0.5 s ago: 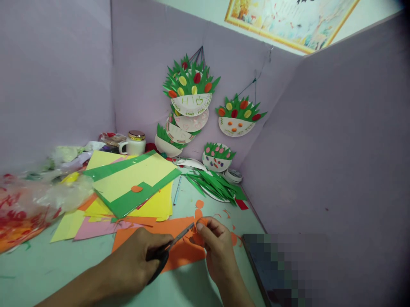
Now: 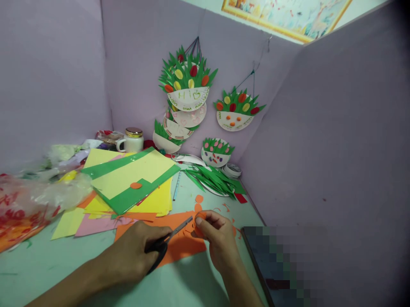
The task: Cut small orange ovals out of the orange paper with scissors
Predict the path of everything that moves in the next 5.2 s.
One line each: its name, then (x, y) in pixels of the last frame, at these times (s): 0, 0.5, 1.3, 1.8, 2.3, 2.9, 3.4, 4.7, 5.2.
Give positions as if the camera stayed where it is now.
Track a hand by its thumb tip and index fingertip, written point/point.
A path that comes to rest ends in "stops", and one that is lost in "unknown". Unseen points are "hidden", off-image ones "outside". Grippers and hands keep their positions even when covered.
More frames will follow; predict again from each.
left hand: (159, 252)/(158, 256) (157, 253)/(165, 258) (156, 254)/(166, 258) (157, 256)/(171, 255) (155, 253)/(165, 258) (152, 253)/(159, 258) (153, 253)/(164, 257) (151, 254)/(157, 260) (151, 254)/(156, 258)

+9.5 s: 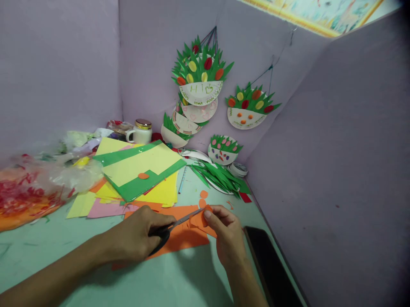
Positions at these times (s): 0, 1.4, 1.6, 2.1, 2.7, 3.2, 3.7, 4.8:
small orange paper piece: (204, 218) (200, 227) (200, 227) (200, 228) (203, 226) (202, 227) (202, 234) (205, 235)
left hand: (160, 240)/(160, 243) (153, 238)/(154, 240) (154, 239)/(154, 240) (152, 238)/(153, 239) (154, 239)/(159, 243) (154, 239)/(156, 243) (149, 238)/(152, 240) (146, 239)/(151, 244)
right hand: (205, 211)/(203, 215) (199, 221)/(200, 223) (199, 222)/(200, 224) (199, 222)/(200, 225) (202, 216)/(202, 220) (200, 221)/(201, 221) (199, 227)/(199, 228) (200, 233)/(198, 238)

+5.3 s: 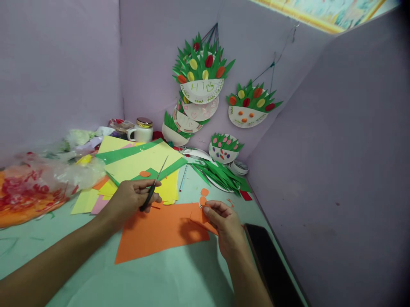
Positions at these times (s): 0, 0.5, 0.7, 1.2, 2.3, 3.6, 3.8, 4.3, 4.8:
black-handled scissors: (152, 188) (167, 200) (173, 206) (175, 204) (174, 209) (178, 226) (177, 225) (176, 224) (175, 222)
small orange paper piece: (206, 215) (189, 223) (174, 233) (188, 219) (183, 218) (202, 211) stops
left hand: (163, 195)/(162, 185) (173, 210)/(173, 198) (172, 218)/(180, 208) (179, 217)/(180, 205) (180, 222)/(182, 208) (168, 234)/(179, 230) (168, 233)/(177, 232) (165, 232)/(171, 234) (168, 229)/(173, 235)
right hand: (203, 207)/(206, 205) (190, 212)/(193, 210) (176, 226)/(181, 217) (191, 212)/(197, 209) (179, 217)/(181, 224) (198, 209)/(198, 210) stops

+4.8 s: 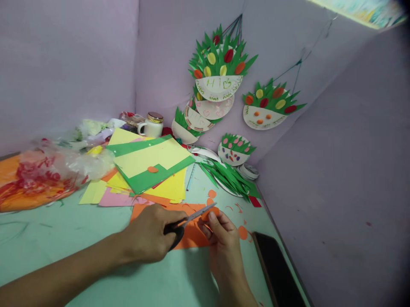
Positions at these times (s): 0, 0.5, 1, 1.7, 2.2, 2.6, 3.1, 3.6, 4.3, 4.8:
black-handled scissors: (183, 223) (184, 227) (184, 225) (183, 224) (179, 205) (182, 215) (187, 230) (187, 228) (185, 226) (183, 226)
small orange paper piece: (211, 213) (212, 214) (211, 214) (211, 213) (203, 217) (190, 226) (209, 213) (207, 215) stops
left hand: (175, 230)/(180, 237) (176, 235)/(184, 234) (173, 234)/(183, 233) (170, 232)/(183, 235) (184, 220)/(186, 214) (186, 228)/(190, 216) (182, 236)/(184, 236) (180, 236)/(184, 235) (175, 235)/(181, 236) (173, 232)/(180, 237)
right hand: (210, 212)/(209, 215) (209, 213)/(208, 216) (208, 213)/(206, 214) (208, 213)/(206, 213) (199, 217)/(199, 224) (192, 219)/(191, 225) (211, 211)/(209, 213) (209, 212)/(208, 214) stops

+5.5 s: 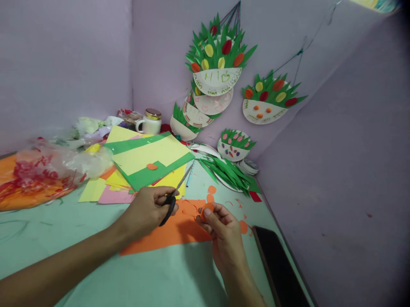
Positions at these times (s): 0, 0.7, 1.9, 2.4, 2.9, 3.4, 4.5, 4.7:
black-handled scissors: (173, 197) (182, 222) (180, 213) (179, 204) (182, 221) (183, 220) (180, 206) (180, 206)
small orange paper piece: (207, 211) (211, 211) (209, 212) (206, 211) (207, 210) (205, 213) (190, 221) (191, 217)
left hand: (180, 207)/(176, 208) (174, 228)/(184, 227) (173, 222)/(176, 226) (178, 216)/(181, 214) (172, 230)/(183, 228) (171, 229)/(180, 231) (185, 222)/(185, 206) (186, 223)/(186, 205)
right hand: (206, 208)/(207, 208) (206, 209)/(205, 210) (204, 209)/(202, 211) (206, 208)/(206, 207) (206, 208)/(206, 207) (206, 208)/(206, 209) (185, 224)/(191, 205) (187, 220)/(192, 207)

